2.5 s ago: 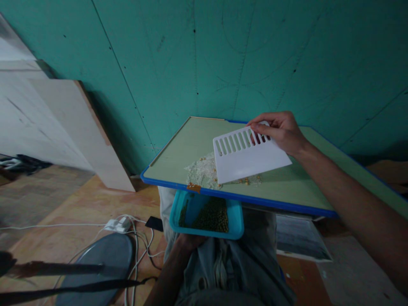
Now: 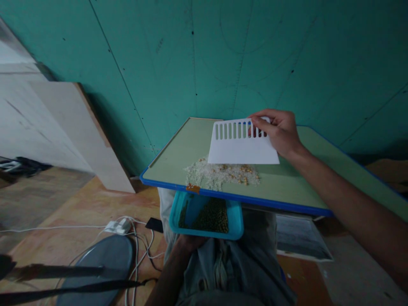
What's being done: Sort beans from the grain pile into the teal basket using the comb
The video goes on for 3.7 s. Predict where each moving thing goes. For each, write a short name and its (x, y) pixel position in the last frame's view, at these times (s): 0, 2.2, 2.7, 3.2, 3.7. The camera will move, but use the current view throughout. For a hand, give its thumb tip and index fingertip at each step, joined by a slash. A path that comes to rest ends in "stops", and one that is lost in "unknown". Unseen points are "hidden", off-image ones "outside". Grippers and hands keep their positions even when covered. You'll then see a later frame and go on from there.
white plastic comb scraper: (243, 143) (230, 136) (226, 139) (223, 140) (220, 143)
right hand: (251, 119)/(248, 120) (239, 129)/(239, 124) (234, 132)/(235, 123) (231, 133)/(232, 122) (228, 135)/(229, 123)

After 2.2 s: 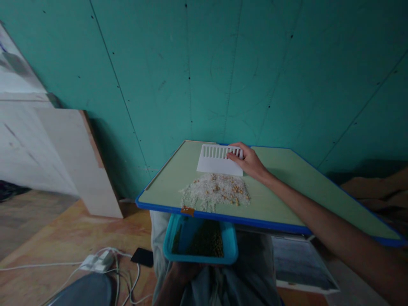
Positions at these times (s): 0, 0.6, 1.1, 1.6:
white plastic comb scraper: (221, 160) (218, 162) (215, 163) (212, 167)
right hand: (228, 154)/(228, 150) (224, 156)/(225, 148) (222, 158)/(222, 148) (219, 160)/(219, 150)

